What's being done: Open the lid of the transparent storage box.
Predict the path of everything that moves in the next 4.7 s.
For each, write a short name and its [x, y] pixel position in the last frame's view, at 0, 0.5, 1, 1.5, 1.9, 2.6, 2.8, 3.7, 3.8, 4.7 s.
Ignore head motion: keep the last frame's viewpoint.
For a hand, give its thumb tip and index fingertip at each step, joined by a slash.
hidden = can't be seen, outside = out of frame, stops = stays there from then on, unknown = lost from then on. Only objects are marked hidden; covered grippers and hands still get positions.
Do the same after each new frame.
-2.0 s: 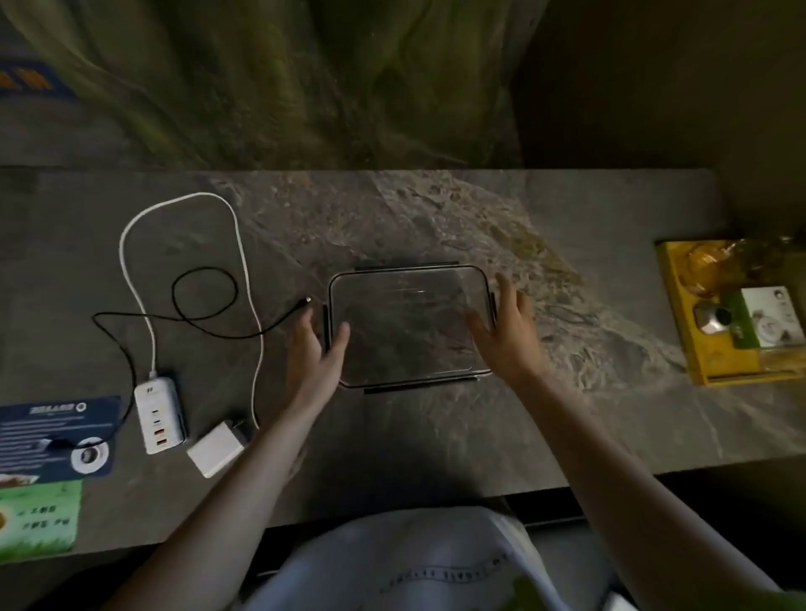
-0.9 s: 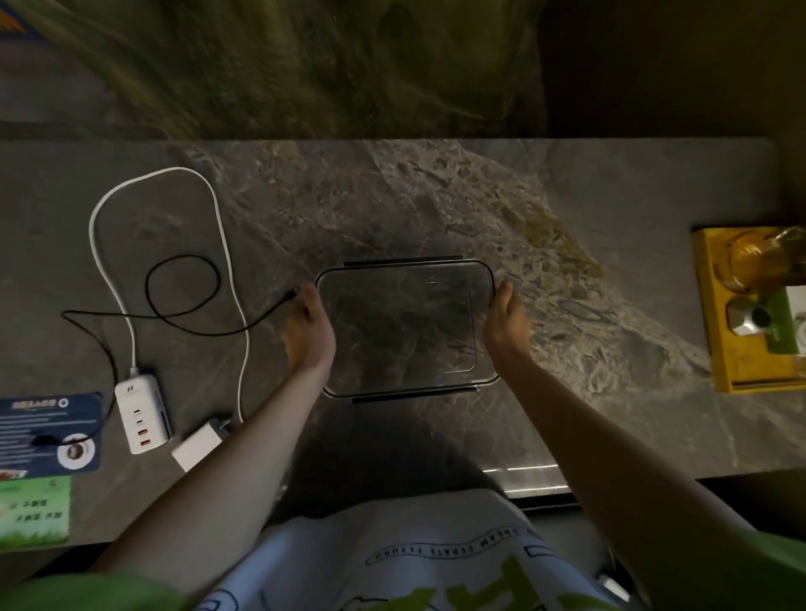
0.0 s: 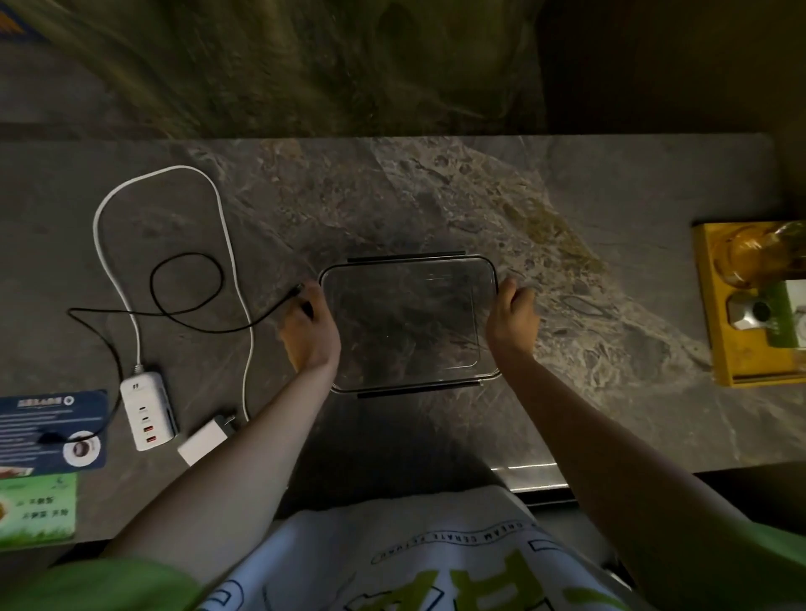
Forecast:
clear lid with dark latches: [411, 322] [411, 335] [409, 346] [410, 348] [409, 348] [411, 351] [423, 347] [441, 356] stops
transparent storage box: [411, 326] [411, 326] [411, 326] [411, 326] [408, 336] [412, 343] [423, 342] [442, 362] [444, 363] [452, 384]
left hand: [305, 284]/[319, 300] [309, 291]/[327, 317] [317, 334]/[315, 331] [307, 361]/[292, 332] [334, 391]/[320, 386] [380, 414]/[372, 407] [372, 399]/[364, 385] [380, 330]/[379, 338] [381, 341]/[380, 343] [382, 374]/[382, 374]
right hand: [512, 282]/[503, 299] [510, 293]/[499, 315] [519, 322]/[510, 325] [525, 333]/[512, 327] [484, 296]/[477, 283] [420, 306]/[413, 274] [445, 310]/[441, 279] [506, 377]/[505, 363] [506, 377]/[503, 366] [507, 374]/[518, 371]

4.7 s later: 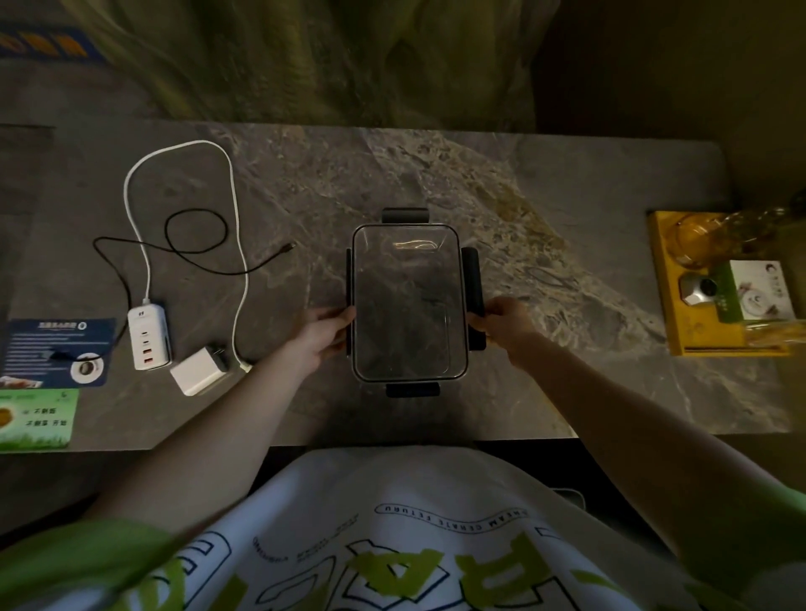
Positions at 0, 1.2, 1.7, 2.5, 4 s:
clear lid with dark latches: [408, 301] [409, 303] [407, 283] [416, 224] [484, 225]
left hand: [355, 313]/[355, 313] [339, 313]/[336, 305] [335, 291]/[329, 281] [348, 255]/[341, 244] [407, 218]/[393, 176]
right hand: [467, 320]/[476, 317] [470, 316]/[477, 316] [475, 305]/[486, 306] [500, 243]/[504, 218] [582, 228]/[567, 211]

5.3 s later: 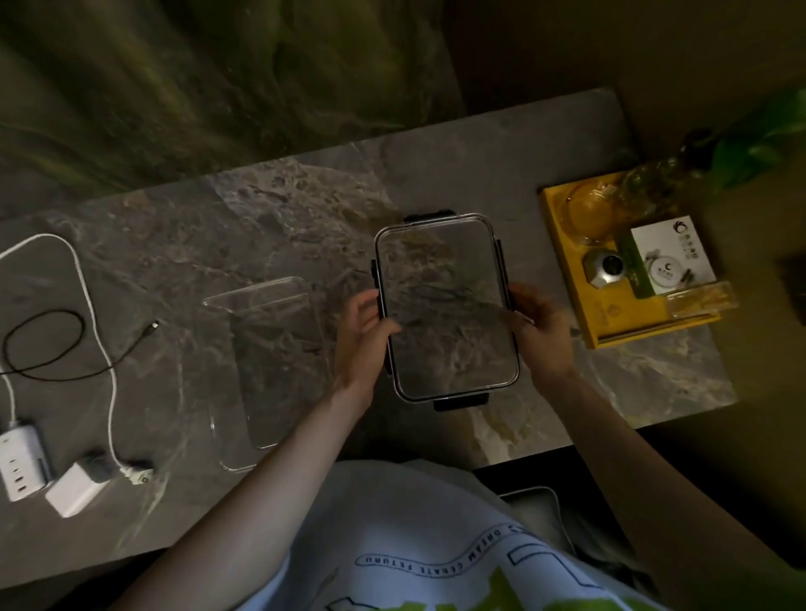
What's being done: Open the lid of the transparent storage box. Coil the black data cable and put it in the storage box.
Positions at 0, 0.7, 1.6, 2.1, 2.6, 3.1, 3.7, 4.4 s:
clear lid with dark latches: [446, 307] [453, 320] [453, 324] [439, 309] stops
black data cable: [15, 369] [15, 369] [15, 369] [15, 369] [15, 369] [15, 369] [19, 365] outside
left hand: [396, 328]/[386, 296] [410, 340]/[404, 313] [418, 352]/[416, 331] [365, 339]/[353, 303] [136, 364]/[127, 325] outside outside outside
right hand: [498, 310]/[503, 288] [508, 327]/[503, 304] [492, 342]/[494, 306] [434, 321]/[444, 281] [227, 331]/[239, 281] [43, 378]/[42, 328] [8, 388]/[23, 341] outside

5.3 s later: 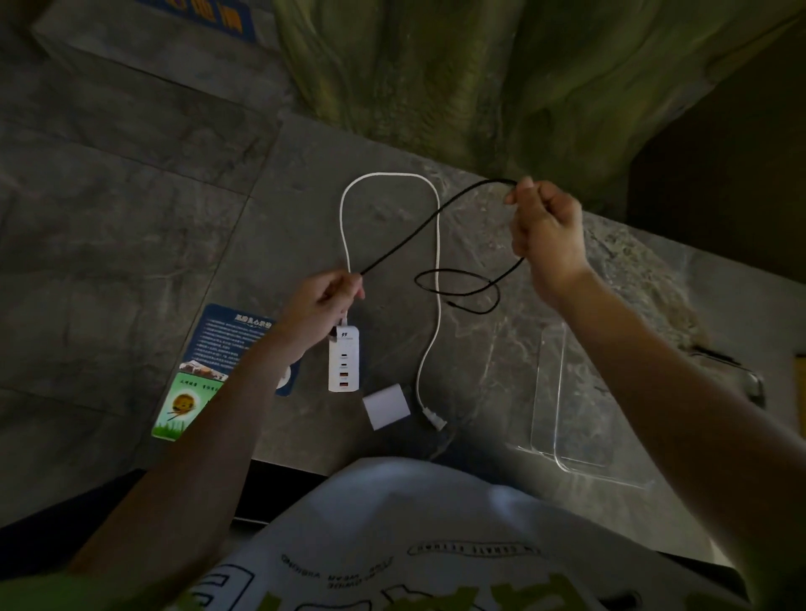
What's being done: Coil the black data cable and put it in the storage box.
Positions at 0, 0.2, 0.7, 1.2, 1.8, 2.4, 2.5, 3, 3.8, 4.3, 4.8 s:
black data cable: [479, 184] [518, 189] [621, 222] [577, 349] [621, 341] [663, 330] [636, 314] [576, 234] [635, 371] [634, 270] [577, 228]
left hand: [359, 278]/[364, 301] [385, 281]/[388, 307] [550, 317]/[576, 324] [622, 298]/[637, 250] [647, 335]/[659, 316] outside outside [643, 220]/[618, 152] [773, 387]/[735, 416] outside [654, 245]/[633, 177]
right hand: [529, 181]/[512, 207] [578, 184]/[559, 210] [675, 229]/[655, 248] [588, 363]/[590, 375] [727, 343]/[702, 340] [686, 285]/[690, 307] [658, 305]/[656, 321] [630, 352]/[621, 359] [784, 282]/[775, 270] [678, 294]/[668, 307] [691, 325]/[682, 332]

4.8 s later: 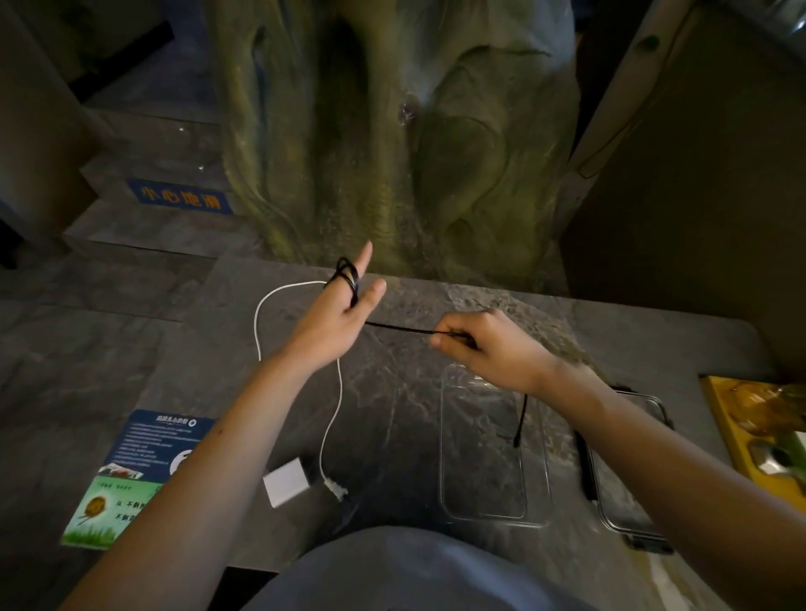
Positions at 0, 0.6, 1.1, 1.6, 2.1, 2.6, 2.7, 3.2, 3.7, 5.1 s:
black data cable: [350, 287] [425, 364] [373, 302] [390, 322] [428, 369] [412, 356] [408, 353] [406, 353] [414, 367] [425, 372]
left hand: [385, 287]/[375, 248] [453, 388]/[482, 380] [412, 311]/[418, 255] [417, 336]/[406, 300] [448, 331]/[419, 379] [416, 310]/[388, 350] [416, 311]/[386, 349] [415, 307]/[388, 346] [423, 319]/[401, 363] [418, 338]/[422, 368]
right hand: [431, 338]/[437, 346] [425, 291]/[426, 290] [419, 344]/[421, 361] [428, 354]/[431, 361] [436, 300]/[440, 295] [424, 318]/[411, 307] [429, 327]/[413, 313] [438, 328]/[413, 326] [430, 362]/[420, 344] [452, 338]/[447, 334]

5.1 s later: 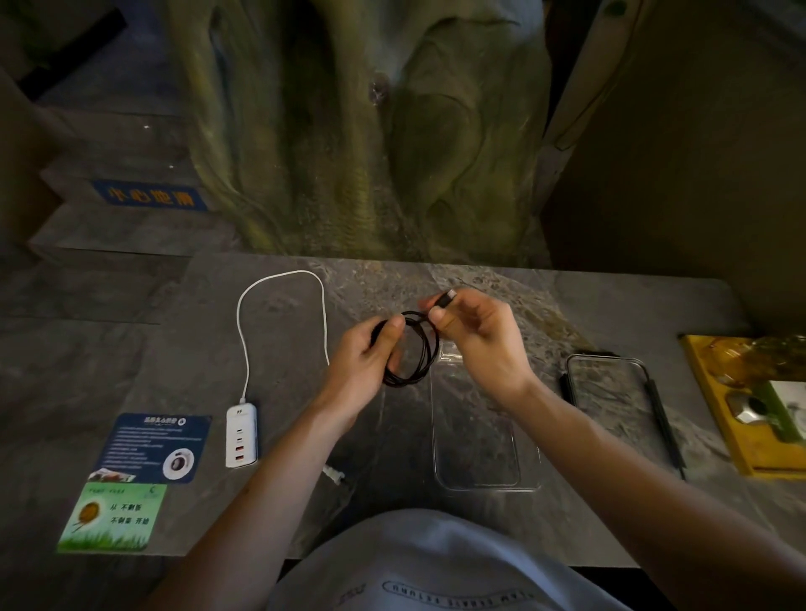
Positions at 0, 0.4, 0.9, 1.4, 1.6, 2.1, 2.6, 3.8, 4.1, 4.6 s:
black data cable: [408, 348] [412, 355] [416, 356] [421, 345] [422, 349] [457, 357] [487, 371] [457, 378] [453, 377] [454, 372]
left hand: [399, 315]/[405, 344] [408, 328]/[410, 352] [409, 325]/[424, 345] [404, 331]/[417, 341] [405, 335]/[416, 338] [414, 357]/[422, 350] [441, 429]/[424, 405] [442, 428]/[438, 399] stops
right hand: [433, 312]/[427, 309] [449, 295]/[443, 303] [432, 314]/[424, 318] [436, 326]/[431, 333] [437, 334]/[432, 337] [478, 352]/[473, 350] [503, 371]/[509, 370] [471, 381]/[473, 375] [468, 379]/[465, 378] [472, 391]/[470, 379]

